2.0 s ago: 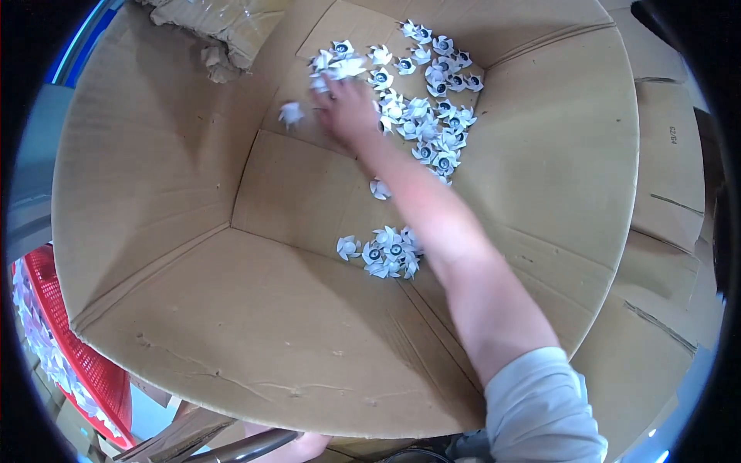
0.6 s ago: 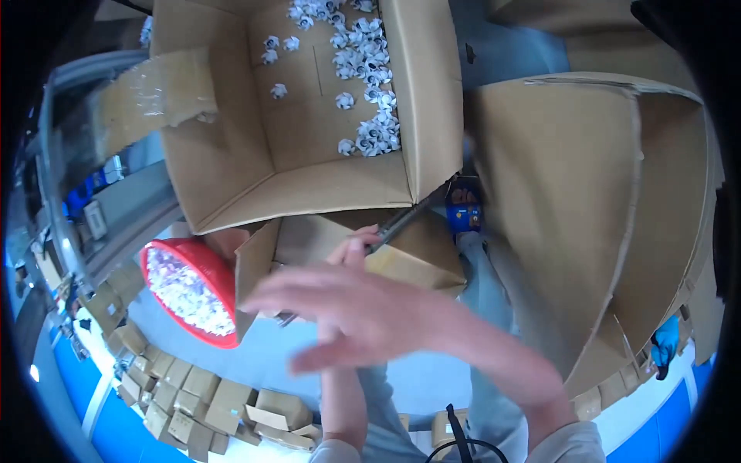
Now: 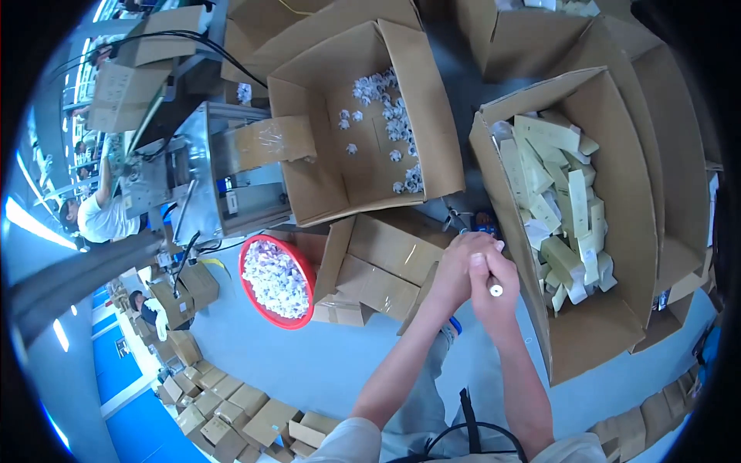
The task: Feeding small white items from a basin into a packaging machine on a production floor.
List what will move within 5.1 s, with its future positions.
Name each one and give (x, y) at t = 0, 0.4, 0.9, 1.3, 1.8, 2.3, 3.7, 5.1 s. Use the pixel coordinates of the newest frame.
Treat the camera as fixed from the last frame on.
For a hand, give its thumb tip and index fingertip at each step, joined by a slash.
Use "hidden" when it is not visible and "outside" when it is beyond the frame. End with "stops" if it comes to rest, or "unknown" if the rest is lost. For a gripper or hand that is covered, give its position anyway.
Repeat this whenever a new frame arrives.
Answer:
long metal rod with end bracket: (480, 264) (490, 419) outside outside (283, 451) (213, 403) (94, 210) (162, 99)
left hand: (500, 255)/(498, 253) (484, 379)/(484, 357) (395, 431)/(388, 426) outside outside (225, 437)/(227, 441) (94, 241)/(103, 250) (147, 111)/(150, 122)
right hand: (476, 266)/(471, 275) outside unknown

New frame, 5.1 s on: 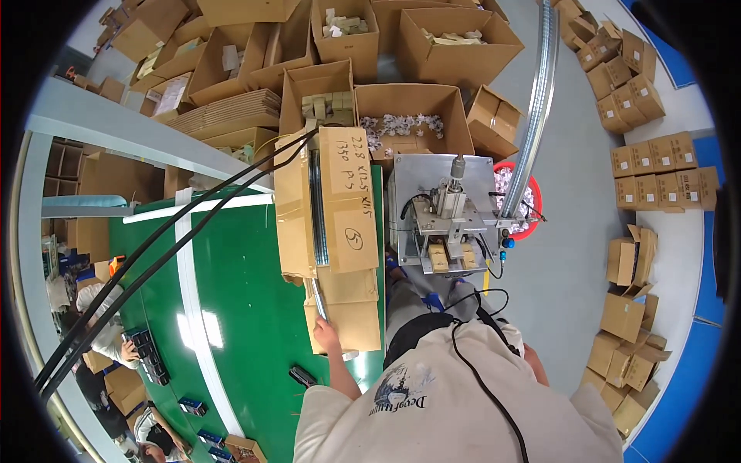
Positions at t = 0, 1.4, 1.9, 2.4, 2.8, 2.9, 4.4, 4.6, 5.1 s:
long metal rod with end bracket: (317, 284) hidden hidden hidden (325, 289) (334, 316) stops
red plastic basin of white parts: (513, 200) (513, 200) (510, 204) (530, 227) (536, 294) (528, 303) (432, 296) (430, 294) (434, 300)
left hand: (318, 314)/(330, 327) (289, 327)/(285, 333) (282, 309)/(273, 313) (277, 301)/(268, 311) (274, 272)/(260, 276) (274, 279)/(263, 277) (422, 318)/(417, 301) (426, 314)/(425, 299) (431, 308)/(435, 296)
right hand: (518, 347)/(512, 347) (510, 260)/(506, 258) (499, 233)/(497, 230) (521, 260)/(521, 254) (523, 333)/(525, 325) (516, 345)/(518, 336) (466, 335)/(460, 321) (466, 335)/(462, 322) (487, 307)/(491, 293)

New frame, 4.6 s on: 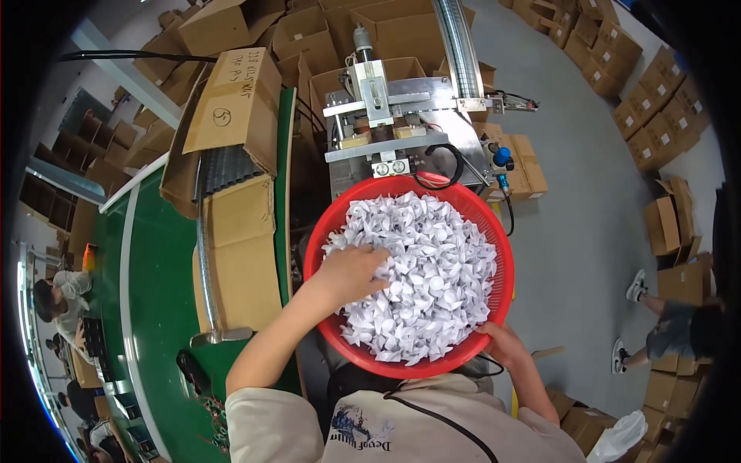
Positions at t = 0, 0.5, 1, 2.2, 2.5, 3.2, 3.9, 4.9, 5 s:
small white plastic fan blade: hidden (391, 256) (386, 242) (393, 141) hidden hidden hidden hidden hidden
small white plastic fan blade: hidden hidden hidden (410, 227) (417, 218) (402, 137) (390, 138) hidden hidden
left hand: (386, 285)/(383, 259) (392, 271)/(397, 249) (388, 252)/(389, 234) (389, 152)/(389, 130) (373, 170)/(371, 148) (404, 265)/(403, 251) (404, 257)/(396, 248) (408, 241)/(402, 233) (408, 240)/(403, 234)
right hand: (480, 333)/(471, 315) (503, 262)/(503, 234) (422, 234)/(405, 212) (415, 235)/(406, 222) (424, 229)/(417, 217) (410, 147)/(403, 131) (407, 154)/(400, 136) (419, 264)/(411, 227) (417, 263)/(408, 226)

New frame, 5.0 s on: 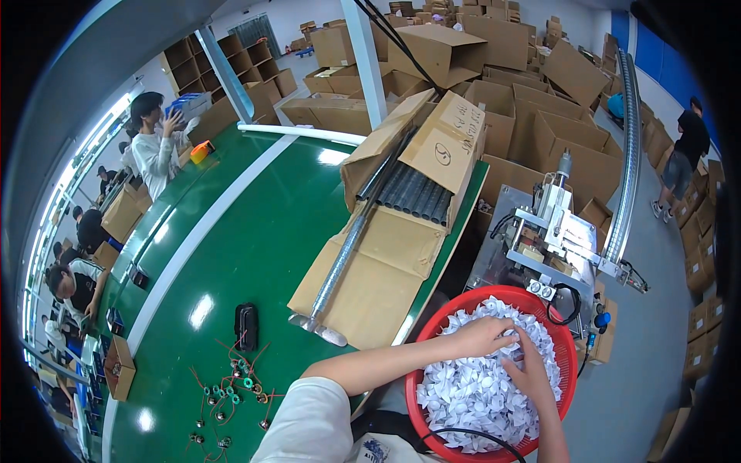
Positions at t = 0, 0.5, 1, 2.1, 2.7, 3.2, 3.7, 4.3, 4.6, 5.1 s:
small white plastic fan blade: (512, 337) (520, 334) (555, 263) hidden hidden hidden hidden hidden hidden hidden
small white plastic fan blade: hidden hidden hidden hidden hidden (509, 315) (559, 260) hidden hidden hidden
small clump of white fan blades: hidden hidden hidden hidden hidden (518, 351) (560, 326) (558, 305) (565, 272) (553, 259)
left hand: (511, 341)/(508, 334) (513, 330)/(510, 337) (513, 297)/(519, 296) (510, 300)/(510, 289) (489, 329)/(497, 317) (497, 322)/(506, 313) (548, 264)/(565, 250) (492, 348)/(493, 336) (491, 358)/(493, 345) (484, 355)/(490, 345)
right hand: (505, 362)/(515, 330) (511, 344)/(517, 320) (551, 271)/(552, 251) (542, 362)/(543, 344) (501, 367)/(505, 348) (517, 360)/(515, 344) (565, 330)/(560, 315) (567, 300)/(559, 291) (567, 258)/(561, 259) (558, 244)/(559, 247)

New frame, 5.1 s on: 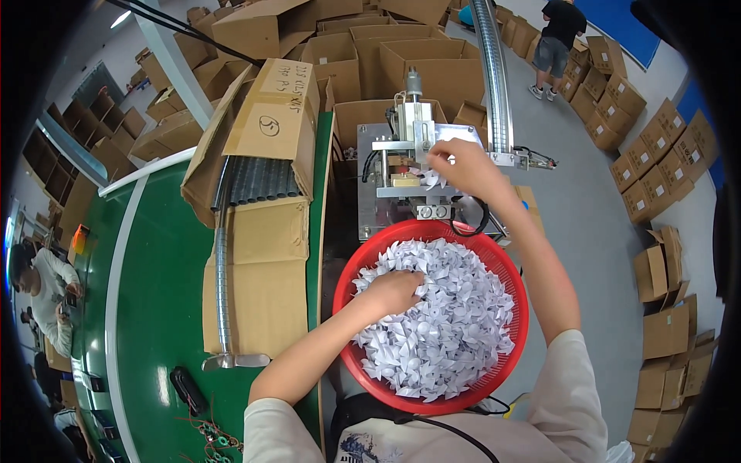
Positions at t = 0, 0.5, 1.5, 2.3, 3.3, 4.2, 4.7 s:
small white plastic fan blade: hidden (422, 288) (421, 280) (428, 191) hidden hidden hidden
left hand: (412, 298)/(413, 285) (412, 295)/(417, 283) (417, 285)/(417, 276) (419, 205)/(418, 191) (397, 293)/(385, 275) (414, 269)/(410, 260) (415, 262)/(417, 254)
right hand: (433, 160)/(436, 162) (429, 171)/(436, 171) (413, 154)/(414, 165) (495, 249)/(485, 245) (460, 321)/(454, 304) (451, 308)/(446, 298) (453, 305)/(444, 296)

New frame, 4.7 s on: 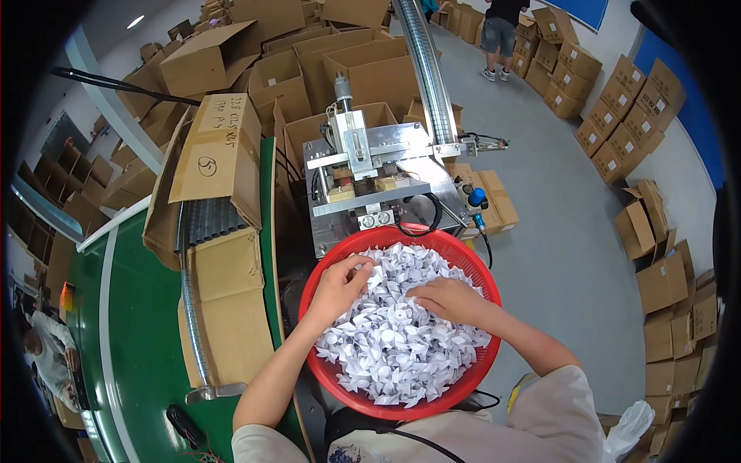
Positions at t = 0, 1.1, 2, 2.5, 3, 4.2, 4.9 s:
small white plastic fan blade: (366, 270) (369, 186) hidden hidden hidden hidden hidden
tangled cluster of white fan blades: hidden (415, 245) (396, 231) (416, 215) (411, 208) hidden hidden
small white plastic fan blade: hidden hidden (389, 240) (363, 197) (367, 185) hidden hidden
left hand: (370, 272)/(372, 263) (367, 197)/(362, 182) (376, 239)/(385, 244) (349, 190)/(361, 209) (350, 187)/(364, 204) (382, 272)/(376, 261) (375, 286)/(377, 269)
right hand: (419, 307)/(409, 299) (424, 234)/(413, 233) (403, 201)/(391, 196) (419, 189)/(409, 186) (413, 182)/(402, 179) (409, 269)/(400, 256) (414, 291)/(396, 279)

